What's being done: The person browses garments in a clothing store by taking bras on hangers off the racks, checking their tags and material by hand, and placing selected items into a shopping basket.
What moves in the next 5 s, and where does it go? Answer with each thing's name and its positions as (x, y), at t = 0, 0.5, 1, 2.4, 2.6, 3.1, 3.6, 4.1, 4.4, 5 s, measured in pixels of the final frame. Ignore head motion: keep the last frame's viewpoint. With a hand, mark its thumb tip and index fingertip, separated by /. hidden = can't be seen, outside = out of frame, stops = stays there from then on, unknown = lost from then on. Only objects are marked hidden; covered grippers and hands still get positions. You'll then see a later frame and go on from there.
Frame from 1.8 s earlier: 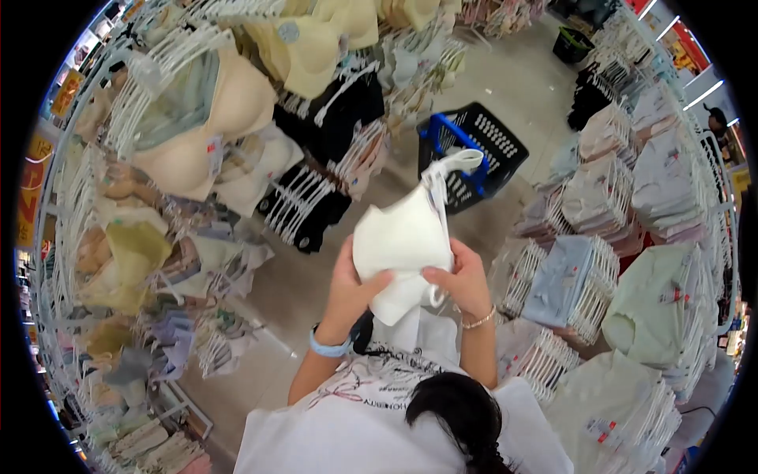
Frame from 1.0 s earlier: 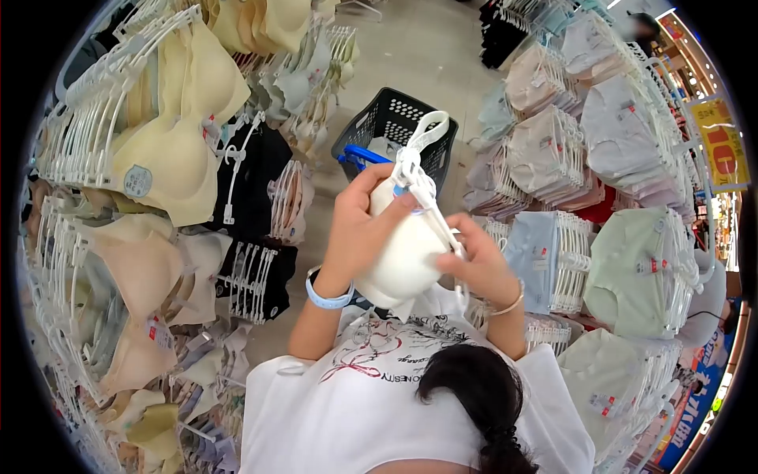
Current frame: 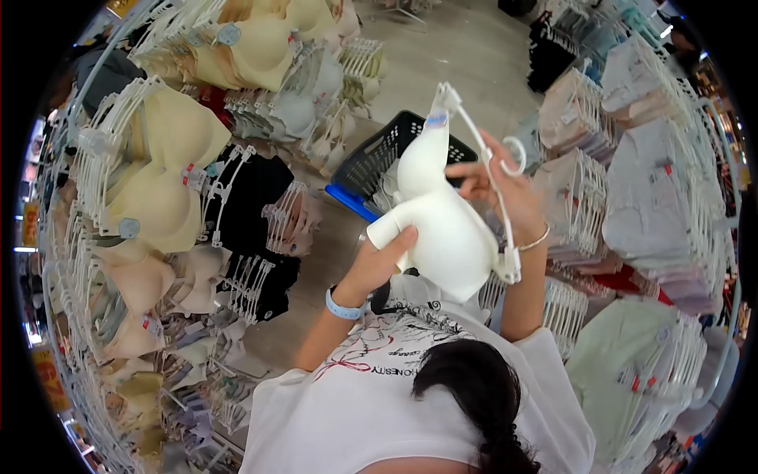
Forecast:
cream bra on white hanger: (438, 219) (463, 188) (510, 142) (377, 59) (416, 59) (447, 58) (426, 31) (461, 93) (454, 110) (506, 127)
left hand: (415, 230)/(423, 212) (452, 229)/(434, 185) (453, 185)/(449, 160) (449, 101)/(399, 73) (498, 85)/(458, 71) (522, 94)/(490, 88) (500, 126)/(503, 118) (474, 169)/(426, 177) (458, 183)/(396, 180) (511, 208)/(519, 183)
right hand: (491, 158)/(476, 135) (489, 161)/(461, 124) (588, 129)/(519, 91) (392, 17)/(347, 27) (400, 23)/(360, 35) (430, 19)/(399, 32) (428, 11)/outside (467, 28)/(420, 7) (489, 57)/(432, 37) (533, 134)/(429, 49)

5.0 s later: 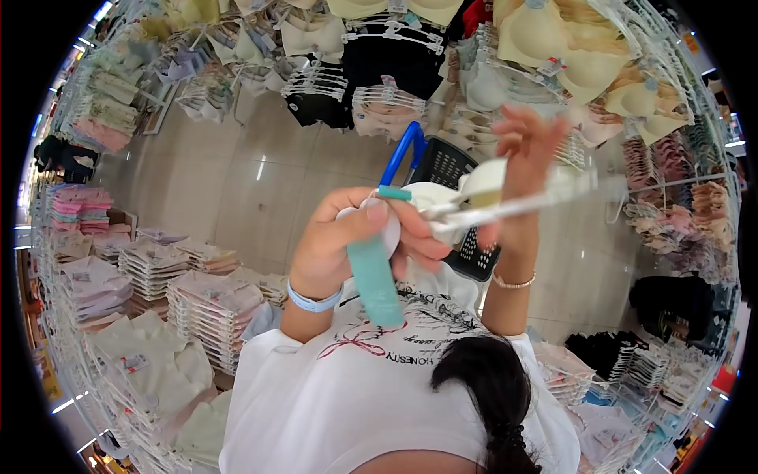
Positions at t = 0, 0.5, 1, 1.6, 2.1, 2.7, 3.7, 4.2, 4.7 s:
cream bra on white hanger: (474, 196) (485, 276) (538, 302) (536, 315) (517, 320) (506, 330) (486, 226) (445, 216) (445, 216)
left hand: (377, 212)/(416, 233) (348, 140)/(431, 169) (446, 179)/(474, 177) (462, 170)/(487, 189) (471, 185)/(477, 188) (473, 205)/(482, 203) (250, 194)/(251, 167) unknown
right hand: (481, 241)/(533, 101) (409, 278)/(437, 233) (485, 217)/(502, 205) (514, 196)/(521, 182) (489, 185)/(494, 162) (498, 184)/(503, 159) (463, 218)/(462, 216) unknown

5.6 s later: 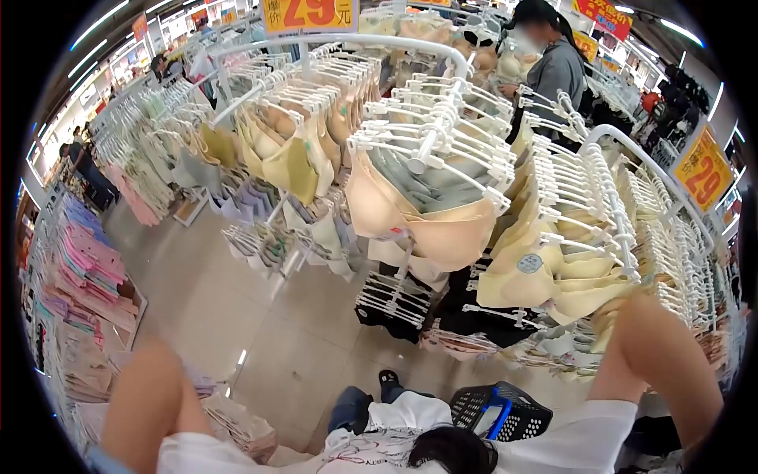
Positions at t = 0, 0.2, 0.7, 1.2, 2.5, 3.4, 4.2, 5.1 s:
white bra on white hanger: hidden hidden (317, 256) (317, 256) (317, 256) (311, 265) (299, 295) (211, 284)

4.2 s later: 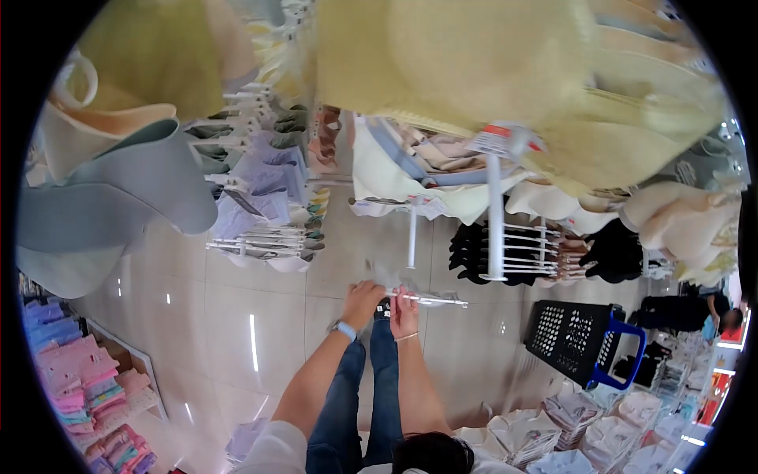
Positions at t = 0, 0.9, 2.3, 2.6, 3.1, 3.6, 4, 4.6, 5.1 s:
white bra on white hanger: (409, 296) outside (687, 381) (692, 370) (694, 354) (691, 372) (664, 434) (666, 416) (680, 396)
left hand: (382, 298)/(380, 287) outside (692, 359)/(686, 371) (705, 377)/(699, 368) (708, 350)/(706, 349) (688, 420)/(685, 394) (664, 461)/(671, 443) (643, 450)/(652, 421) (705, 391)/(703, 377)

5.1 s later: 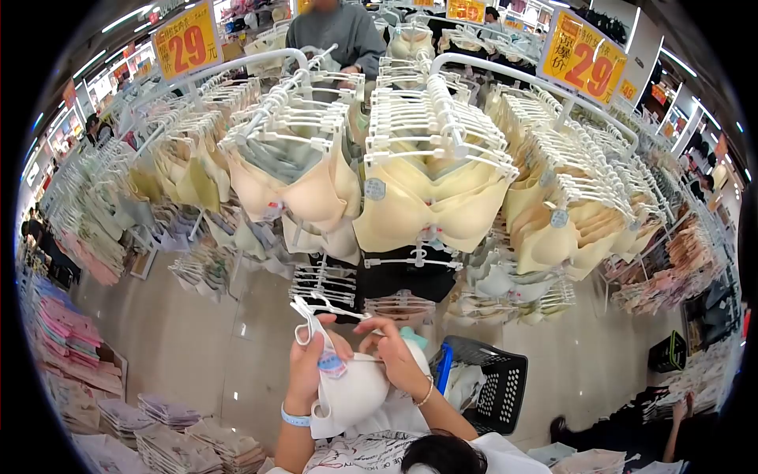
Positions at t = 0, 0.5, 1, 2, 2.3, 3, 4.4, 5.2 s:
white bra on white hanger: (361, 377) (333, 315) (296, 325) (276, 351) (257, 319) (281, 298) (289, 288) (271, 287)
left hand: (322, 336)/(333, 320) (358, 375)/(360, 349) (302, 360)/(292, 333) (270, 368)/(262, 337) (256, 364)/(252, 341) (268, 342)/(270, 338) (277, 359)/(279, 359) (255, 342)/(260, 324)
right hand: (378, 340)/(364, 324) (330, 289)/(330, 293) (315, 309)/(317, 291) (301, 342)/(306, 321) (299, 331)/(313, 305) (275, 322)/(296, 312) (285, 331)/(304, 328) (288, 316)/(305, 316)

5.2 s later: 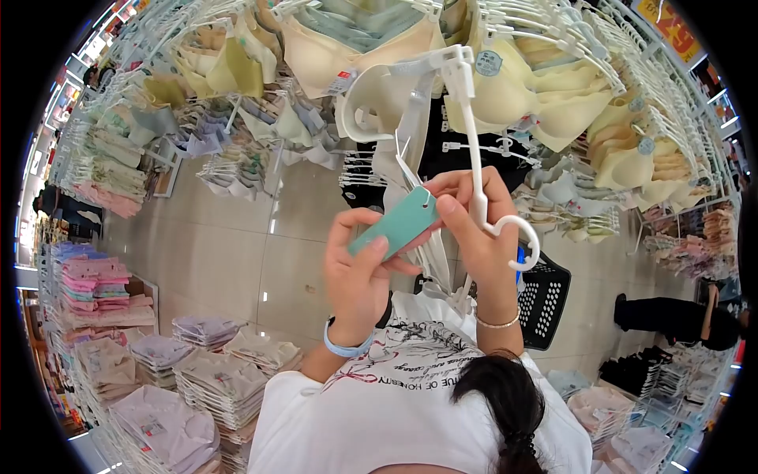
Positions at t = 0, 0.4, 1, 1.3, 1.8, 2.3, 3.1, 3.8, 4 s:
white bra on white hanger: (409, 154) (455, 155) (406, 224) (455, 267) (302, 221) (218, 248) (172, 216) (159, 201) (162, 197)
left hand: (377, 237)/(377, 210) (392, 255)/(403, 216) (401, 219)/(375, 188) (426, 279)/(412, 270) (308, 281)/(348, 254) (212, 251)/(216, 232) (165, 214)/(167, 205) (169, 189)/(163, 188) (174, 188)/(174, 188)
right hand: (443, 195)/(462, 196) (449, 191)/(476, 184) (448, 266)/(439, 231) (449, 267)/(447, 240) (327, 265)/(307, 251) (277, 270)/(266, 255) (204, 211)/(201, 208) (189, 183)/(185, 181) (178, 189)/(175, 184)

